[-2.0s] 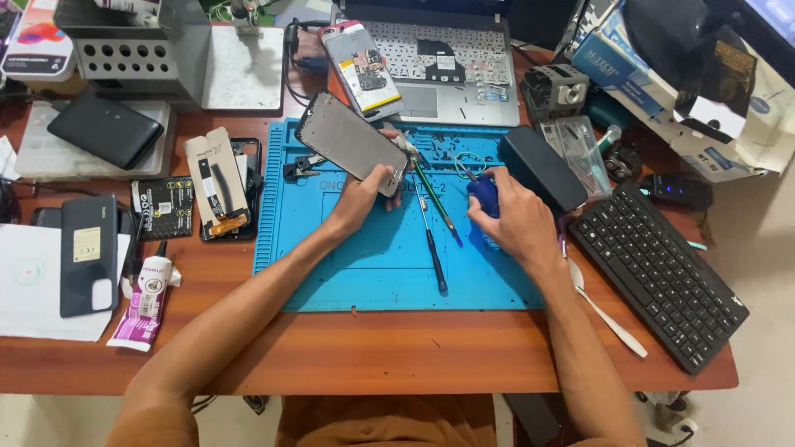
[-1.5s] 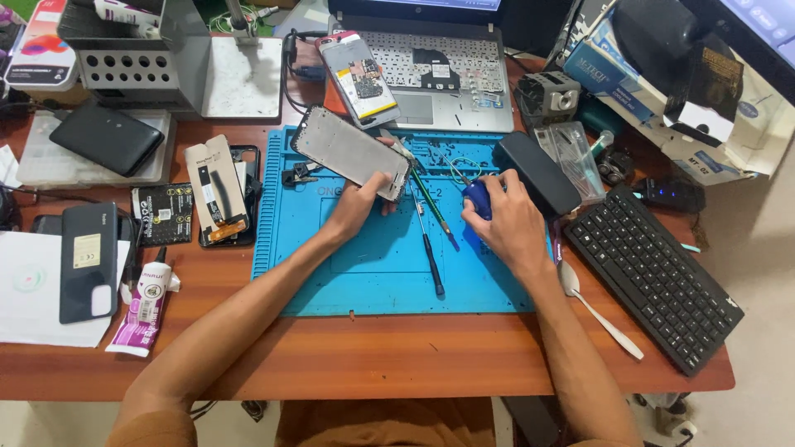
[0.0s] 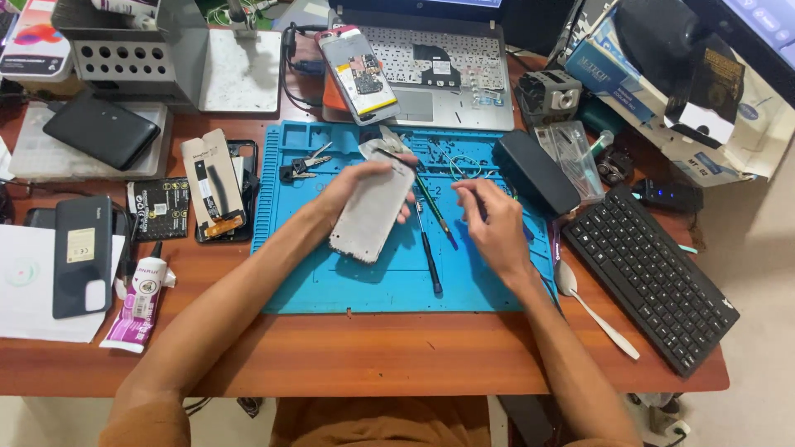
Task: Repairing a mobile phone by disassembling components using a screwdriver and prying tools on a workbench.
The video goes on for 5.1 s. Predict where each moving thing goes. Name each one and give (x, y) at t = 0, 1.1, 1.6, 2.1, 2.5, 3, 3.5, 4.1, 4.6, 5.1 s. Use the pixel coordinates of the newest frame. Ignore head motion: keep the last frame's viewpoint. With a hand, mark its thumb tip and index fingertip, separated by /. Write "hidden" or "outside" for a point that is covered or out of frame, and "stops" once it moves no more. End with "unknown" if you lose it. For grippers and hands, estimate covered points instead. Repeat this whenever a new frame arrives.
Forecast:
grey phone frame with black rim: (373, 206) (372, 201) (371, 202) (371, 202) (373, 202) (371, 199) (351, 193) stops
blue electric rotary tool: (512, 223) (512, 223) (512, 223) (512, 223) (512, 223) (488, 205) (479, 208) (483, 216) (485, 211) (482, 217)
thin green-handled craft knife: (434, 209) (467, 176) (448, 222) (443, 227) (433, 229) stops
left hand: (386, 158)/(416, 162) (365, 142)/(411, 150) (366, 142)/(414, 153) (367, 136)/(419, 160) (365, 128)/(417, 171) (356, 138)/(412, 156) (367, 139)/(402, 185) (373, 141)/(400, 192) (375, 139)/(398, 192) (378, 140)/(397, 199)
right hand: (460, 190)/(451, 189) (449, 195)/(458, 192) (439, 213)/(433, 203) (456, 216)/(433, 208) (453, 220)/(435, 208) (474, 211)/(492, 180) (462, 217)/(474, 192) (462, 229)/(475, 211) (465, 225)/(480, 207) (463, 231)/(476, 208)

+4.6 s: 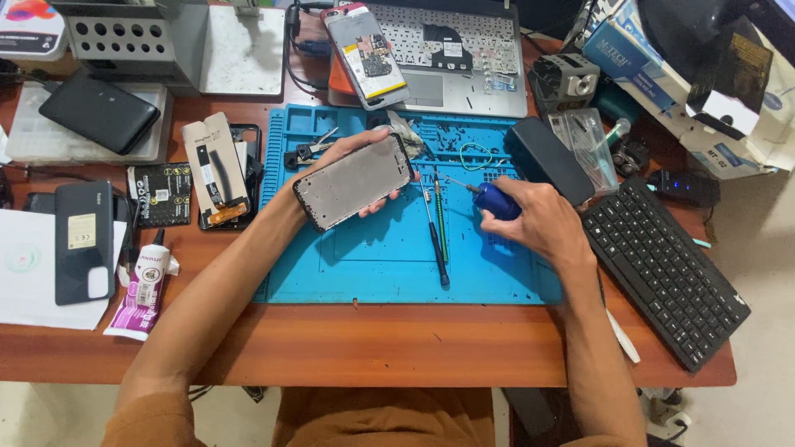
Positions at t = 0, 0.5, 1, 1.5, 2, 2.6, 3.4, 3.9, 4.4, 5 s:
grey phone frame with black rim: (353, 181) (353, 183) (355, 182) (354, 182) (353, 182) (356, 182) (357, 182) (359, 182) (365, 184) (372, 186)
left hand: (385, 126)/(407, 182) (388, 126)/(406, 189) (386, 125)/(408, 182) (387, 127)/(407, 187) (391, 123)/(408, 188) (386, 126)/(409, 187) (387, 126)/(409, 188) (389, 123)/(410, 190) (381, 123)/(415, 177) (384, 122)/(423, 160)
right hand: (476, 217)/(491, 198) (474, 224)/(488, 200) (473, 223)/(486, 203) (470, 226)/(484, 203) (468, 224)/(484, 205) (467, 221)/(483, 207) (468, 225)/(484, 209) (467, 225)/(480, 207) (476, 212)/(489, 191) (478, 200)/(492, 181)

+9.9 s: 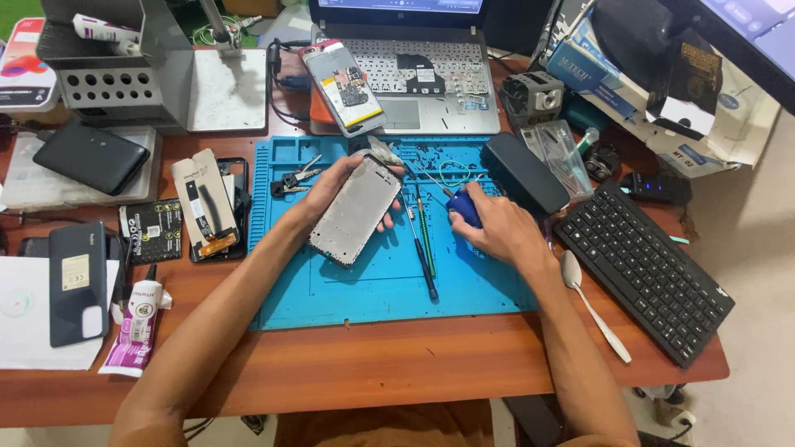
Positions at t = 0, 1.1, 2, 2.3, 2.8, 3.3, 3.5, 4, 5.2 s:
grey phone frame with black rim: (356, 209) (355, 210) (354, 209) (354, 208) (355, 210) (358, 231) (350, 226) (364, 223) (365, 182)
blue electric rotary tool: (472, 214) (473, 216) (470, 216) (471, 212) (472, 208) (478, 232) (478, 223) (507, 228) (507, 228)
left hand: (361, 154)/(404, 167) (360, 154)/(404, 168) (355, 159)/(404, 167) (351, 159)/(401, 166) (349, 158)/(396, 169) (355, 172)/(404, 192) (347, 168)/(396, 181) (378, 178)/(412, 212) (394, 192)/(405, 156)
right hand: (451, 217)/(461, 200) (453, 222)/(463, 202) (448, 218)/(462, 197) (449, 216)/(466, 192) (443, 209)/(469, 190) (445, 235)/(477, 211) (446, 225)/(480, 201) (416, 218)/(427, 184) (439, 190)/(434, 198)

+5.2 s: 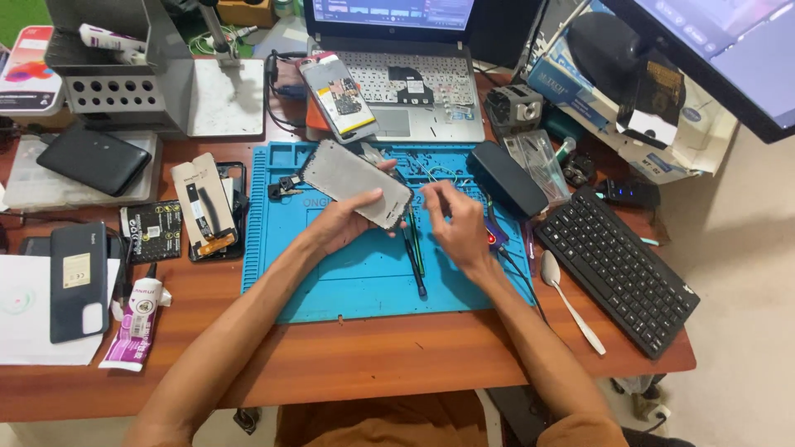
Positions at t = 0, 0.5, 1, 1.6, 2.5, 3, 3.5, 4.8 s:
grey phone frame with black rim: (356, 184) (349, 181) (352, 181) (352, 179) (353, 161) (349, 163) (348, 164) (350, 156)
blue electric rotary tool: (488, 228) (488, 228) hidden hidden (462, 210) (458, 212) (459, 211) (453, 221)
left hand: (384, 192)/(394, 159) (375, 186)/(390, 158) (377, 188)/(390, 160) (382, 193)/(389, 157) (382, 153)/(399, 171) (388, 164)/(400, 177) (385, 161)/(400, 168) (386, 173)/(386, 141)
right hand: (426, 191)/(421, 199) (383, 140)/(392, 100) (386, 140)/(396, 114) (399, 157)/(407, 127) (443, 206)/(466, 173) (448, 221)/(463, 199) (446, 222)/(458, 193) (432, 223)/(447, 204)

